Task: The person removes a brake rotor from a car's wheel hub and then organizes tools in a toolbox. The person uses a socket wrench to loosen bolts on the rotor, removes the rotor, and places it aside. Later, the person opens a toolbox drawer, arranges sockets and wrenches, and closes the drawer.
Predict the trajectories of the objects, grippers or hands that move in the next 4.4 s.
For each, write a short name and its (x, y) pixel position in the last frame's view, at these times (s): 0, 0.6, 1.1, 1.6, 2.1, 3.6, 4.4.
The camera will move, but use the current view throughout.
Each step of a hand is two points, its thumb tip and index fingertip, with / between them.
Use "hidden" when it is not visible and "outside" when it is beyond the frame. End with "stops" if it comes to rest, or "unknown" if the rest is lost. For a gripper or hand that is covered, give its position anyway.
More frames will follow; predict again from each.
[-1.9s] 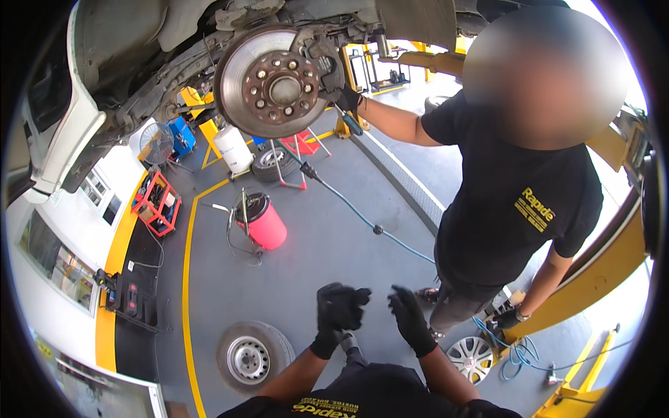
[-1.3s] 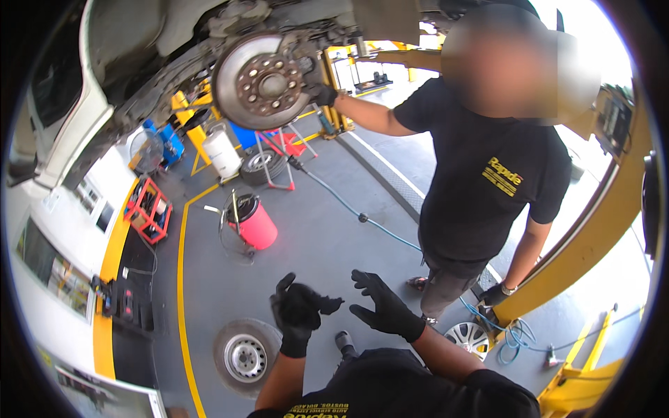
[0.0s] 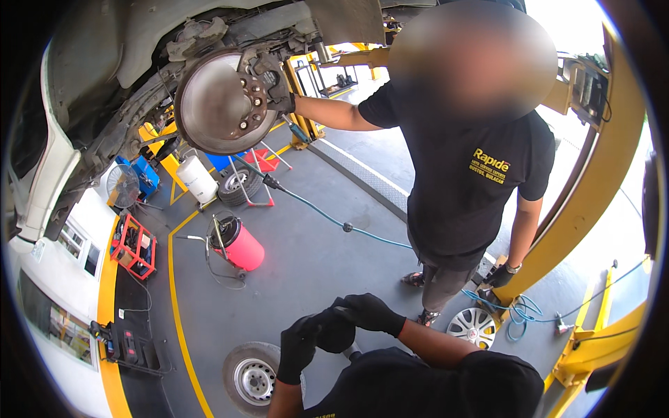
black cloth rag: (334, 331) (345, 344) (340, 324) (339, 319) (337, 308) (266, 99) (273, 104)
left hand: (317, 326)/(315, 315) (312, 319)/(303, 308) (345, 319)/(329, 299) (326, 309)/(328, 306) (331, 303)/(332, 296) (231, 111)/(217, 93) (243, 103)/(233, 94)
right hand: (340, 310)/(345, 310) (330, 332)/(324, 318) (335, 318)/(333, 312) (340, 301)/(337, 303) (337, 287)/(333, 296) (273, 93)/(269, 74) (273, 105)/(268, 83)

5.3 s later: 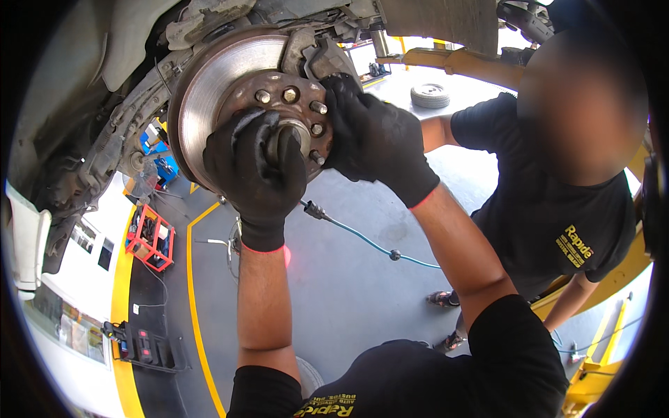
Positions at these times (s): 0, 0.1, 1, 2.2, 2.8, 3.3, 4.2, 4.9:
black cloth rag: (343, 131) (350, 175) (354, 115) (371, 177) (358, 188) (357, 165) (279, 165) (309, 172)
left hand: (283, 130)/(270, 117) (285, 130)/(270, 117) (287, 132)/(275, 120) (290, 135)/(280, 120) (309, 130)/(300, 117) (297, 131)/(282, 119) (286, 95)/(282, 80) (294, 97)/(284, 82)
right hand: (334, 130)/(337, 97) (340, 150)/(336, 116) (354, 103)/(352, 75) (379, 167)/(364, 143) (355, 159)/(348, 105) (330, 131)/(330, 94) (266, 137)/(278, 95) (284, 125)/(298, 106)

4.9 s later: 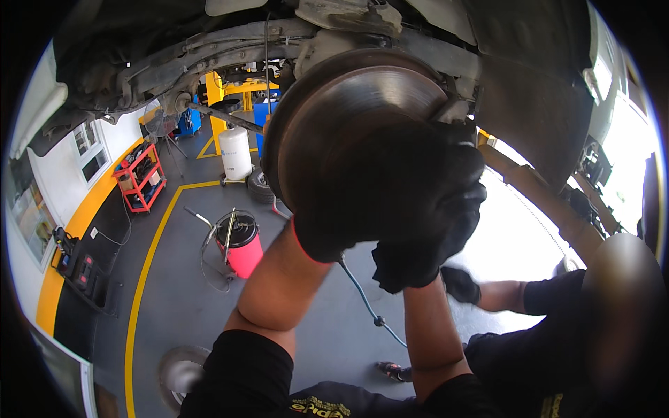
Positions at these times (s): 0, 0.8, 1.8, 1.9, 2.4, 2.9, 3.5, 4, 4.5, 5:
black cloth rag: (402, 259) (394, 264) (418, 274) (414, 273) (427, 261) (307, 321) (253, 340) (181, 359) (210, 301) (190, 316)
left hand: (457, 193)/(458, 173) (438, 194)/(444, 166) (440, 210)/(437, 190) (432, 207)/(426, 189) (423, 209)/(409, 189) (377, 303)/(366, 294) outside (165, 338)/(173, 337) (213, 296)/(209, 289) (202, 305)/(200, 300)
right hand: (403, 198)/(423, 184) (443, 206)/(437, 186) (417, 185)/(433, 153) (412, 195)/(428, 164) (414, 191)/(418, 157) unknown

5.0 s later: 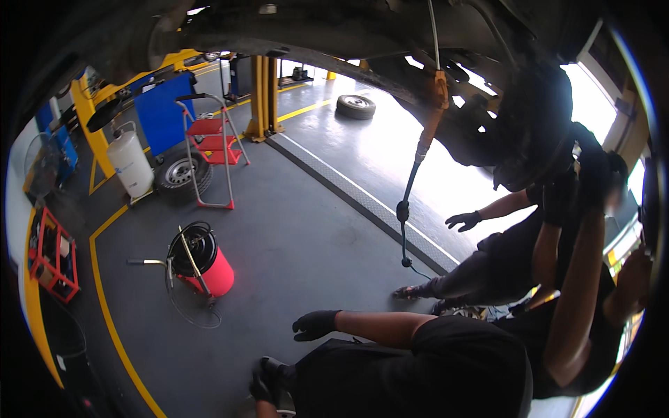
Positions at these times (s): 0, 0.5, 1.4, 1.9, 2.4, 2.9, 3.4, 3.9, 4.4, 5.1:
black cloth rag: (274, 385) (282, 396) (293, 412) hidden hidden hidden hidden (79, 270) (76, 279) (75, 220)
left hand: (274, 363)/(262, 359) (251, 361)/(247, 362) (290, 406)/(282, 409) (275, 400)/(274, 402) (183, 411)/(177, 405) (98, 331)/(101, 331) (79, 276)/(84, 278) (77, 249)/(83, 254) (69, 267)/(75, 270) (72, 216)/(73, 222)
right hand: (299, 338)/(300, 330) (378, 342)/(384, 348) (379, 317)/(385, 318) (286, 296)/(287, 291) (190, 320)/(196, 317) (172, 309)/(182, 314) (138, 316)/(146, 327) (133, 344)/(138, 350) (126, 249)/(130, 247) (115, 216)/(118, 220)

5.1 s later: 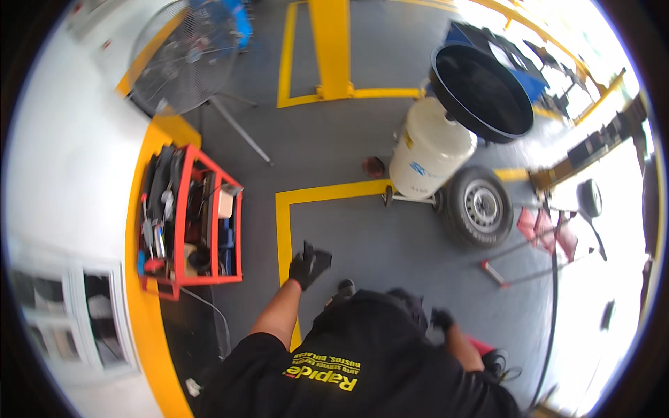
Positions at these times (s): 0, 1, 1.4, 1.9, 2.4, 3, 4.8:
black cloth rag: (318, 261) (276, 116) (362, 39) (464, 27) (478, 24) (472, 22) (478, 24)
gray pneumatic impact wrench: hidden (486, 31) (486, 31) (486, 31) (488, 42) (490, 47) (487, 38)
left hand: (314, 255)/(305, 255) (285, 101)/(280, 107) (362, 37)/(360, 35) (458, 20)/(467, 17) (495, 34)/(498, 36) (494, 37)/(495, 41) (484, 30)/(497, 33)
right hand: (431, 311)/(430, 314) (373, 93)/(374, 98) (404, 42)/(398, 48) (450, 20)/(457, 20) (477, 23)/(485, 26) (463, 19)/(466, 21) (476, 27)/(481, 27)

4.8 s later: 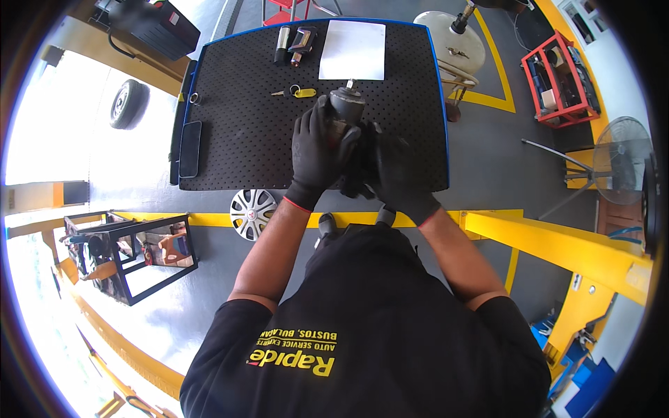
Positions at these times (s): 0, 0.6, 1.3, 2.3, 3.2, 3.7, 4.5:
black cloth rag: (362, 167) (382, 154) (391, 134) (397, 135) (394, 158) (428, 161) (356, 147)
gray pneumatic impact wrench: (346, 120) (357, 118) (358, 114) (362, 152) (357, 144) (364, 146) (395, 155)
left hand: (355, 133)/(323, 98) (359, 99)/(350, 89) (375, 119)/(357, 95) (375, 168)/(346, 127) (337, 130)/(334, 127) (333, 129)/(334, 132) (278, 144)/(282, 115)
right hand: (366, 166)/(371, 131) (370, 152)/(379, 139) (372, 138)/(369, 118) (395, 128)/(398, 120) (385, 165)/(386, 144) (419, 165)/(420, 151) (327, 161)/(318, 157)

